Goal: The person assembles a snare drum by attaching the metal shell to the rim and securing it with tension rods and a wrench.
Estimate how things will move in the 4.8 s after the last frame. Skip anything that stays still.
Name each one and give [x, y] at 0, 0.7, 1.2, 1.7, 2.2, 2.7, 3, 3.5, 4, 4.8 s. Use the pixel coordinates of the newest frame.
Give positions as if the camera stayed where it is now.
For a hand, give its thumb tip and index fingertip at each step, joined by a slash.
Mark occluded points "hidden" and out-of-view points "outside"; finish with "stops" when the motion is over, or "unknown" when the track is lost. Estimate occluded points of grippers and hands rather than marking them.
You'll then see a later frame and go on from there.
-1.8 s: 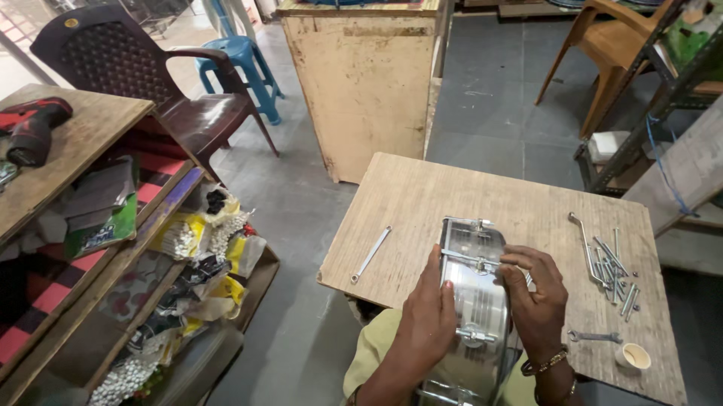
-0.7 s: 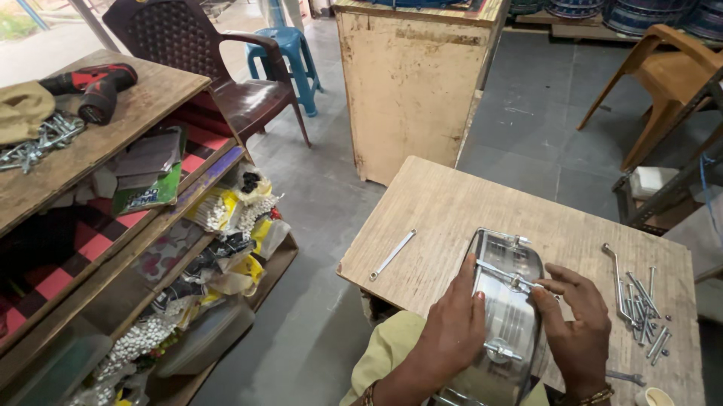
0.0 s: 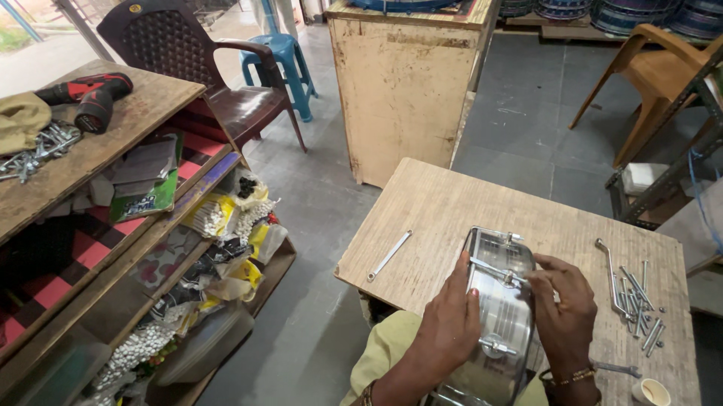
steel drum shell with rim: [493, 316] [493, 318] [497, 321] [494, 321] [497, 321] [498, 322] [497, 321] [496, 323] [495, 328] [496, 334]
small steel nut: [524, 280] [520, 281] [522, 282] [519, 284] [521, 283] [521, 283] [519, 283] [520, 286] [523, 290] [518, 296]
right hand: [535, 273]/[530, 272] [523, 285]/[533, 277] [526, 274]/[527, 274] [527, 284]/[530, 277] [528, 283]/[531, 277] [527, 287]/[533, 280] [527, 283]/[531, 277] [525, 291]/[530, 282] [534, 275]/[536, 265] [526, 264]/[550, 238]

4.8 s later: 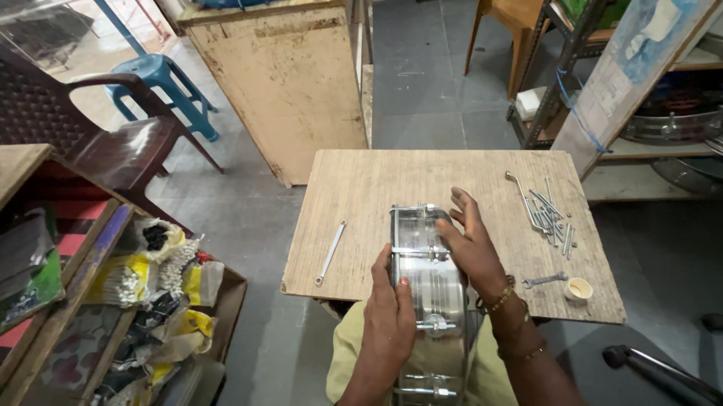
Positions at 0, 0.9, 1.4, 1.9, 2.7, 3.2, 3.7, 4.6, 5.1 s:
steel drum shell with rim: [430, 299] [431, 295] [433, 291] [433, 291] [432, 292] [432, 292] [429, 290] [432, 287] [416, 283]
left hand: [401, 277]/[384, 243] [405, 274]/[386, 241] [408, 280]/[390, 243] [410, 281]/[391, 244] [409, 276]/[390, 239] [408, 279]/[388, 242] [404, 267]/[385, 232] [404, 273]/[386, 238] [371, 273]/[365, 241]
right hand: [439, 222]/[454, 190] [440, 222]/[450, 197] [445, 248]/[442, 240] [447, 253]/[444, 244] [447, 247]/[444, 241] [445, 249]/[443, 244] [443, 239]/[440, 233] [455, 240]/[446, 234] [492, 235]/[474, 233]

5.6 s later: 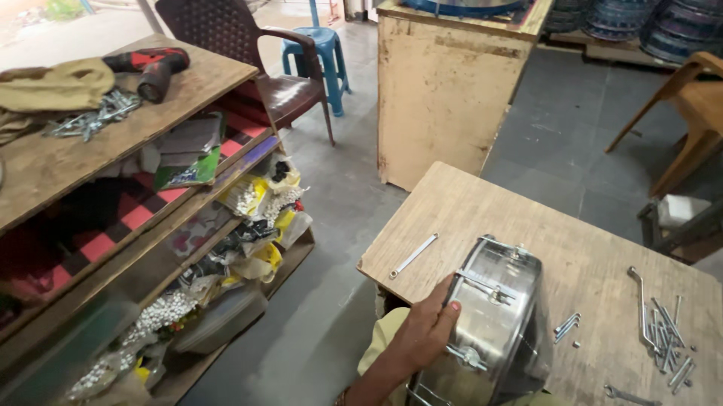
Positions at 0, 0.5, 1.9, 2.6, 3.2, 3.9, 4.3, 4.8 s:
steel drum shell with rim: [490, 325] [503, 301] [538, 285] [567, 259] [557, 246] [551, 246] [551, 253] [542, 257]
left hand: [457, 300]/[459, 267] [378, 285]/[417, 277] [459, 308]/[475, 289] [578, 207]/[570, 183] [556, 187]/[564, 172] [528, 206]/[543, 186] [535, 208]/[548, 186] [525, 206]/[516, 191]
right hand: [591, 293]/[564, 280] [628, 298]/[591, 277] [618, 285]/[600, 272] [576, 319]/[576, 306] [551, 346]/[557, 349] [552, 345]/[555, 344] [551, 340]/[556, 338] [555, 345]/[556, 344]

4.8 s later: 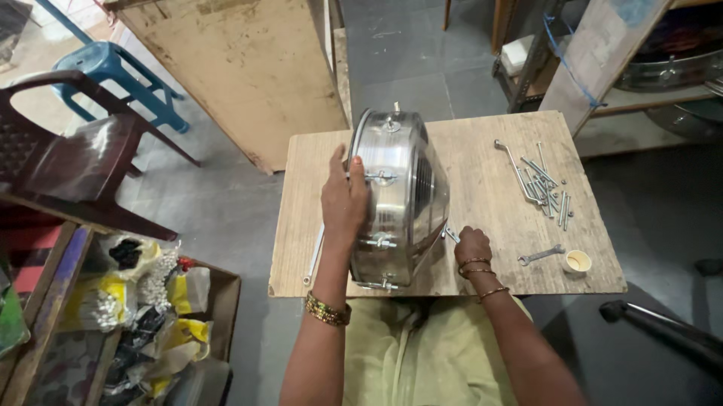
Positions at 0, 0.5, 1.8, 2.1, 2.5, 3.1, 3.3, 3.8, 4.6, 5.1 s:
steel drum shell with rim: [395, 198] [388, 212] [373, 249] [371, 252] [368, 266] [366, 262] [367, 262] [366, 265] [374, 249] [386, 248]
steel tension rod: [452, 235] hidden [474, 206] [431, 223] [339, 222] [311, 199] [314, 201] [324, 209] [342, 228] [350, 232]
left hand: [352, 161]/[340, 146] [340, 190]/[339, 168] [331, 222]/[325, 199] [329, 221]/[323, 199] [329, 222]/[321, 199] [330, 222]/[320, 202] [333, 222]/[305, 200] [331, 226]/[314, 203] [326, 235]/[312, 210] [335, 237]/[321, 212]
right hand: [463, 242]/[464, 239] [466, 245]/[464, 245] [475, 205]/[472, 185] [428, 217]/[424, 184] [319, 212]/[309, 178] [309, 212]/[297, 190] [323, 213]/[309, 191] [329, 217]/[326, 201] [493, 247]/[498, 241] [476, 234]/[474, 232]

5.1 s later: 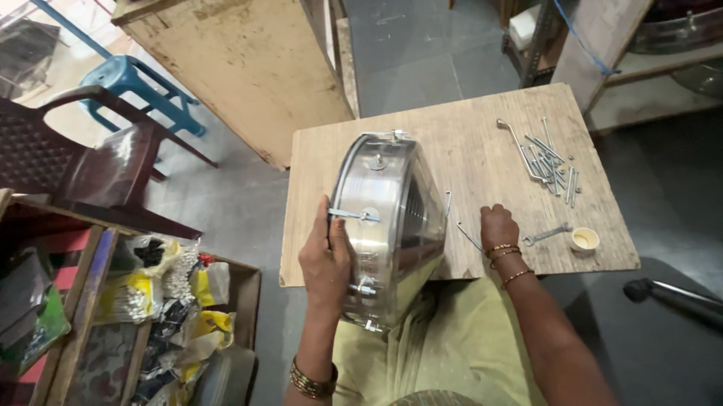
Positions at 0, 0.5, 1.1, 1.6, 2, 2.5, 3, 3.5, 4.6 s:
steel drum shell with rim: [386, 229] [392, 235] [384, 240] [372, 243] [370, 244] [371, 240] stops
small steel nut: hidden hidden [424, 214] [378, 213] [374, 213] [377, 208] [376, 211] [380, 205] [375, 206]
right hand: [487, 218]/[486, 216] [486, 217]/[490, 216] [432, 217]/[426, 200] [388, 217]/[383, 199] [383, 217]/[380, 202] [389, 211]/[385, 201] [389, 213]/[387, 204] [391, 203]/[389, 197] [381, 200]/[387, 192]

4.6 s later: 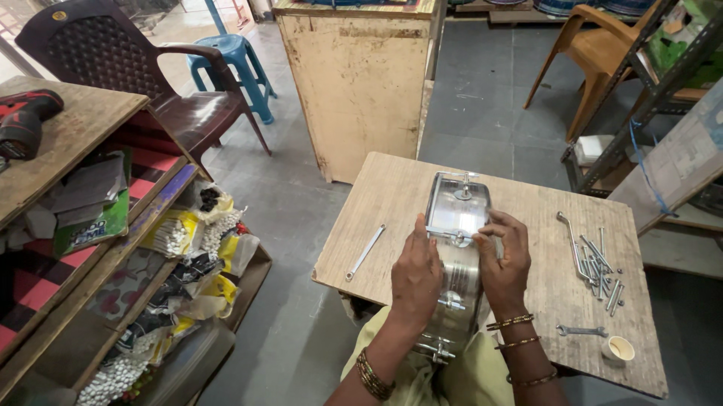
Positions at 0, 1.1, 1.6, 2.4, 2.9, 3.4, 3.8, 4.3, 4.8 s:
left hand: [433, 242]/[418, 212] [435, 243]/[420, 214] [435, 244]/[420, 214] [438, 244]/[422, 213] [439, 246]/[426, 215] stops
right hand: [476, 235]/[482, 231] [474, 241]/[481, 237] [474, 235]/[483, 231] [482, 219]/[501, 194] [486, 218]/[513, 192] [490, 222]/[520, 196] [492, 221]/[517, 200] [489, 224]/[508, 207] [485, 218]/[516, 190]

